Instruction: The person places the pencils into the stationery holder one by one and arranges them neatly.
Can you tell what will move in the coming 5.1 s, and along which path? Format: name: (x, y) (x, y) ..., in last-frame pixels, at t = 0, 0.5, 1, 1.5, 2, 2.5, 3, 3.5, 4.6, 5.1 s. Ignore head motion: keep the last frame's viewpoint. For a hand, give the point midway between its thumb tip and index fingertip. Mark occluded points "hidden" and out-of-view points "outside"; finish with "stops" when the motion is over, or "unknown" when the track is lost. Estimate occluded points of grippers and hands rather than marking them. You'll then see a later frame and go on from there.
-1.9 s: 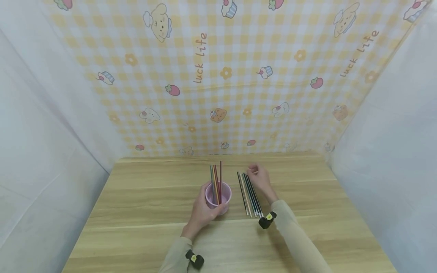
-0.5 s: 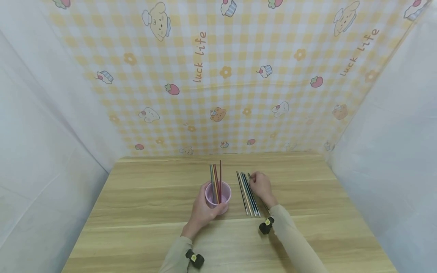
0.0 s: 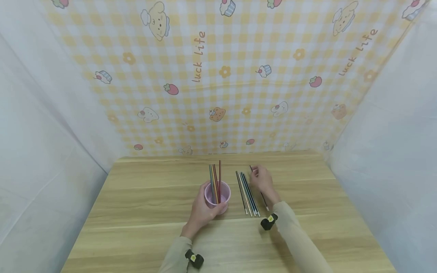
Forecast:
black striped pencil: (259, 188) (258, 182) (255, 174) (248, 164) (233, 162) (225, 172) (222, 181) stops
right hand: (250, 172) (253, 165) (250, 157) (246, 147) (232, 147) (223, 157) (219, 167) (220, 169) (243, 161) (244, 169)

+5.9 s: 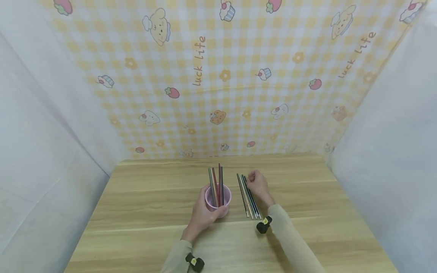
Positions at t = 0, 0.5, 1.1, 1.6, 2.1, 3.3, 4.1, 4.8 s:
dark green patterned pencil: (253, 197) (256, 196) (259, 196) (258, 194) (257, 190) (235, 168) (224, 184) (222, 186)
right hand: (246, 180) (249, 183) (250, 185) (250, 178) (250, 170) (236, 153) (222, 171) (221, 171)

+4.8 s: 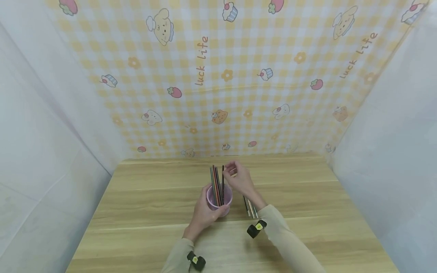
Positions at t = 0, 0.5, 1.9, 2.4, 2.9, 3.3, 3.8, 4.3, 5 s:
dark blue striped pencil: (251, 196) (251, 196) (251, 196) (254, 196) (257, 193) (257, 188) (252, 178) (245, 170) (231, 168)
right hand: (222, 171) (234, 164) (246, 180) (248, 183) (248, 179) (249, 172) (246, 162) (242, 155) (231, 155)

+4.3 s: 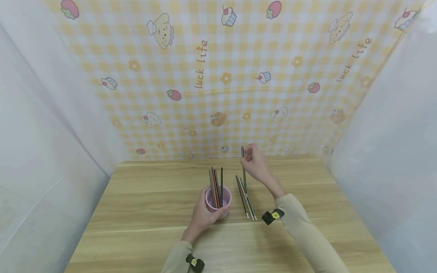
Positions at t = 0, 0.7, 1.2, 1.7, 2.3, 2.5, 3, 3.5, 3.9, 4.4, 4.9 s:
dark blue striped pencil: (244, 171) (230, 169) (224, 182) (224, 186) stops
right hand: (241, 157) (230, 156) (223, 169) (221, 176) (233, 166) (236, 167) (240, 172) (240, 178) (241, 181) (242, 183) (244, 178)

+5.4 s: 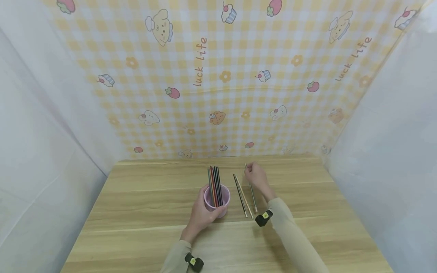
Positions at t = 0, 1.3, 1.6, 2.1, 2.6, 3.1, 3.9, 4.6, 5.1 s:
grey-green pencil: (251, 187) (244, 173) (240, 170) (228, 174) (224, 184) stops
right hand: (245, 170) (247, 158) (242, 155) (228, 160) (222, 170) (220, 173) (234, 164) (239, 171) (239, 180)

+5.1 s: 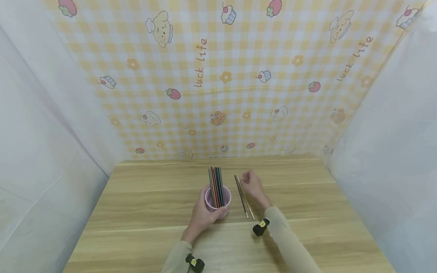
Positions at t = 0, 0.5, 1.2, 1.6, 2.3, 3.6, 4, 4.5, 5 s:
yellow pencil: (247, 199) (245, 199) (255, 198) (254, 196) (252, 186) (242, 173) (232, 178) (228, 186) (225, 187)
right hand: (240, 180) (241, 187) (246, 186) (245, 182) (244, 171) (241, 159) (231, 161) (223, 171) (222, 176)

